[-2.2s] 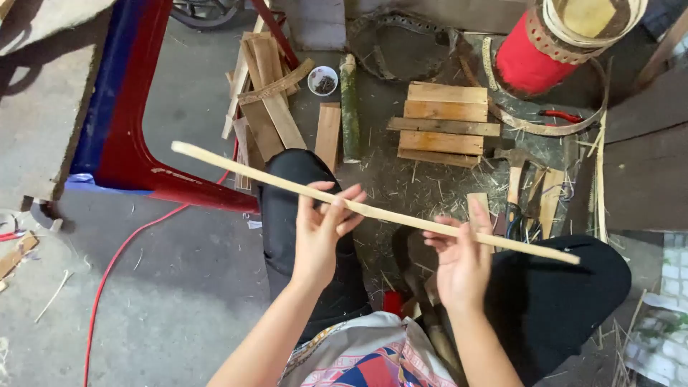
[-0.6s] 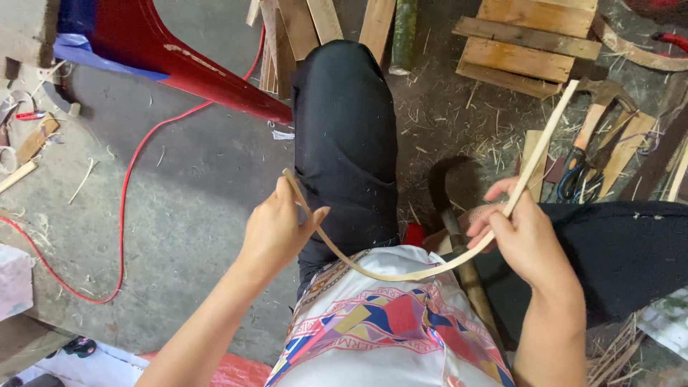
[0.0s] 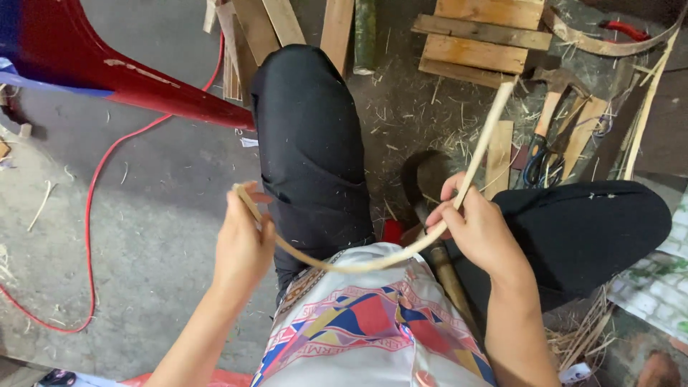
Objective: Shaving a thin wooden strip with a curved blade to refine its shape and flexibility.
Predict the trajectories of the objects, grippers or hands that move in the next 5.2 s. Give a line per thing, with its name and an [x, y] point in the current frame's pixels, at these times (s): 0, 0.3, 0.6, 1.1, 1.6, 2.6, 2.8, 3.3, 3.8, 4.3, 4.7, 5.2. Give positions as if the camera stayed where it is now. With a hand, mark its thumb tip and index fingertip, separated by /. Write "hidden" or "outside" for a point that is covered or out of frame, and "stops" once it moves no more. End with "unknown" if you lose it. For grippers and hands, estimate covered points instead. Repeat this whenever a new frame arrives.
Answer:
thin bamboo strip: [400, 256] [416, 189] [390, 198] [426, 209] [443, 219] [466, 183] [473, 180] [482, 142] [484, 146] [495, 132] [486, 132] [466, 132]
left hand: [265, 220]/[255, 190] [235, 201]/[222, 224] [344, 202]/[327, 202] [394, 211]/[378, 206] [407, 219]/[370, 219] [289, 189]/[275, 144] [287, 212]/[269, 236] [279, 151]/[285, 201] [255, 144]/[275, 194] [267, 149]/[338, 162] [264, 140]/[315, 172] [236, 131]/[312, 131]
right hand: [447, 211]/[441, 203] [500, 173]/[509, 158] [482, 174]/[481, 157] [453, 222]/[501, 209] [468, 227]/[510, 234] [536, 180]/[518, 188] [555, 177]/[530, 182] [568, 181]/[538, 171] [548, 176]/[521, 165] [562, 178]/[538, 163] [546, 178]/[524, 165] [524, 177]/[505, 164]

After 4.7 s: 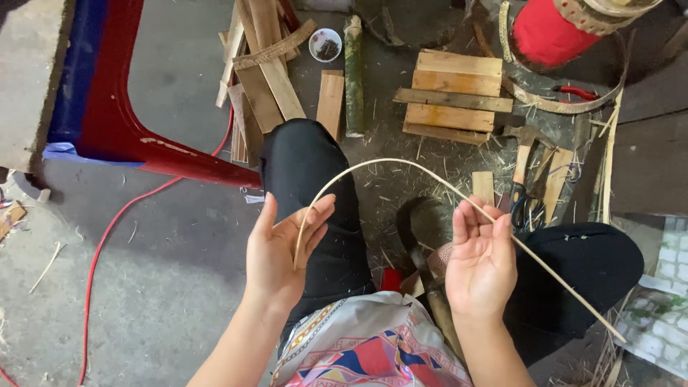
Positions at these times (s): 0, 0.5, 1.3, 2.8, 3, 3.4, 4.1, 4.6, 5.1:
thin bamboo strip: [449, 186] [434, 186] [425, 184] [416, 203] [417, 204] [445, 216] [419, 247] [399, 221] [377, 212]
left hand: [268, 199]/[312, 224] [246, 193]/[308, 190] [237, 193]/[304, 184] [212, 188]/[269, 180] [210, 189]/[271, 181] [273, 213]/[311, 230] [274, 254]/[266, 242] [372, 242]/[371, 243] [367, 223]/[382, 240]
right hand: [506, 221]/[486, 211] [488, 221]/[471, 210] [478, 223]/[465, 213] [460, 228]/[447, 221] [460, 230]/[446, 222] [506, 232]/[487, 230] [437, 236]/[416, 242] [437, 230]/[414, 214] [411, 263]/[428, 240]

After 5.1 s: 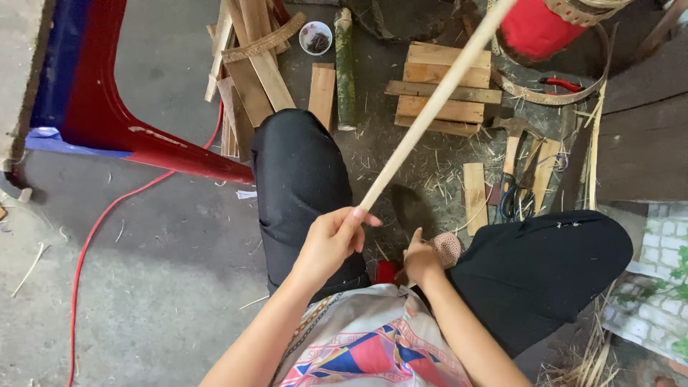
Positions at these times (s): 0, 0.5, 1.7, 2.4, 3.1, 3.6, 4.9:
thin bamboo strip: [371, 198] [336, 185] [404, 228] [398, 227] [385, 250] [359, 212] [377, 175]
curved billhook knife with wooden handle: [417, 260] [489, 248] [394, 268] [379, 258] [368, 289] [457, 255] [557, 229]
left hand: [361, 210]/[377, 226] [331, 202]/[353, 198] [378, 244]/[400, 251] [355, 242]/[342, 258] [336, 272]/[339, 293] [334, 235]/[342, 239] [336, 203]/[349, 193]
right hand: [404, 254]/[420, 231] [533, 270]/[462, 231] [388, 275]/[401, 218] [376, 270]/[364, 241] [364, 300]/[359, 255] [461, 293]/[457, 244] [557, 262]/[536, 204]

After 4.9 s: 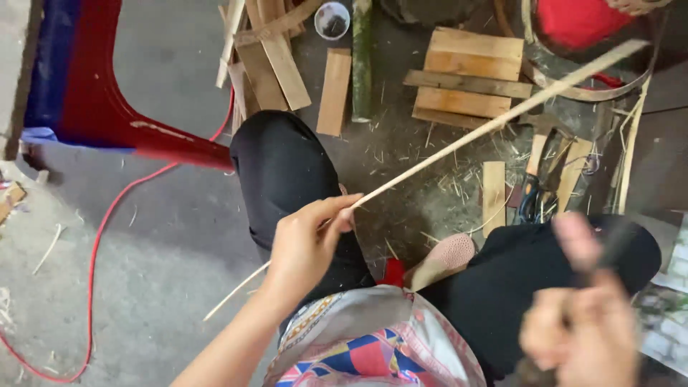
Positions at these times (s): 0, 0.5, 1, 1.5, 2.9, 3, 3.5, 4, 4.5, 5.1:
thin bamboo strip: [392, 183] [434, 222] [443, 221] [349, 234] [419, 227] [415, 235] [401, 290] [367, 215] [421, 230] [423, 254]
curved billhook knife with wooden handle: [600, 263] [457, 273] [412, 272] [607, 303] [399, 278] [390, 279] [359, 316] [580, 291] [408, 272] [395, 281]
left hand: [346, 212]/[362, 201] [395, 242]/[398, 236] [384, 243]/[398, 252] [311, 255]/[321, 262] [374, 250]/[379, 274] [369, 256]/[371, 274] [338, 298]/[348, 301] [333, 247]/[347, 243] [378, 245]/[376, 264] [372, 264]/[363, 272]
right hand: [594, 297]/[572, 222] [456, 286]/[452, 229] [413, 294]/[419, 236] [621, 256]/[629, 278] [398, 289]/[380, 285] [391, 294]/[380, 300] [368, 339]/[361, 302] [580, 319]/[537, 305] [405, 291]/[411, 223] [398, 307]/[403, 238]

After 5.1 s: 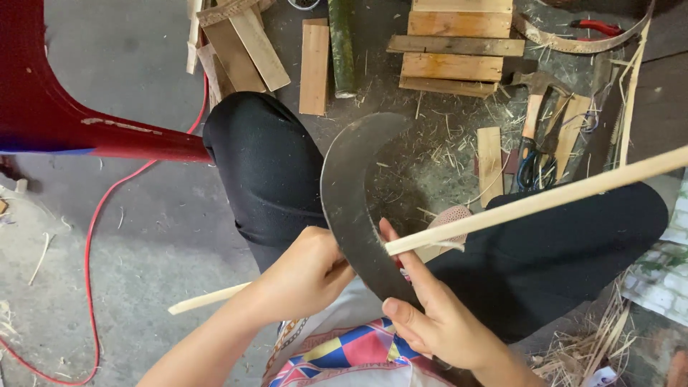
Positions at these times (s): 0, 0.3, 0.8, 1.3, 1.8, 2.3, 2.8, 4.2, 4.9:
thin bamboo strip: [409, 243] [401, 267] [386, 282] [375, 283] [314, 254] [396, 205] [411, 213] [423, 222] [423, 232]
curved billhook knife with wooden handle: [381, 274] [358, 289] [344, 312] [337, 322] [580, 312] [447, 266] [420, 247] [390, 266] [431, 263]
left hand: [355, 258]/[346, 267] [334, 276]/[320, 294] [327, 305]/[341, 323] [323, 329]/[316, 340] [281, 289]/[299, 294] [357, 232]/[361, 242] [369, 234]/[364, 248] [356, 242]/[367, 252] [358, 253]/[370, 275]
right hand: [384, 302]/[387, 226] [368, 321]/[359, 251] [358, 341]/[344, 277] [348, 351]/[337, 281] [606, 244]/[605, 278] [440, 290]/[432, 228] [417, 267]/[419, 211] [393, 275]/[393, 208] [435, 274]/[442, 208]

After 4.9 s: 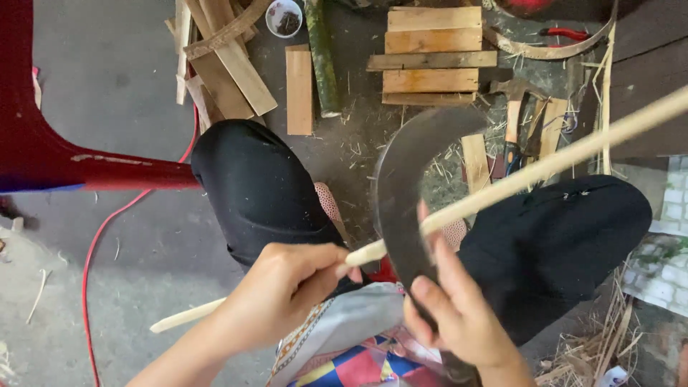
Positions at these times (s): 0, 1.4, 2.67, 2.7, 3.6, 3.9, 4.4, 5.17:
thin bamboo strip: [403, 239] [395, 221] [433, 195] [434, 197] [450, 204] [452, 203] [438, 191] [401, 229]
curved billhook knife with wooden handle: [414, 269] [502, 272] [463, 251] [469, 251] [472, 255] [497, 245] [457, 278] [485, 298]
left hand: [340, 264]/[354, 285] [346, 248]/[340, 275] [363, 241]/[369, 246] [364, 241]/[370, 246] [368, 241]/[380, 249] [366, 241]/[381, 249] [367, 235]/[376, 238] [340, 272]/[344, 278]
right hand: [417, 279]/[422, 213] [480, 296]/[480, 203] [460, 248]/[431, 240] [469, 244]/[432, 219] [471, 258]/[439, 257] [498, 251]/[461, 244] [467, 272]/[424, 283] [507, 303]/[468, 302]

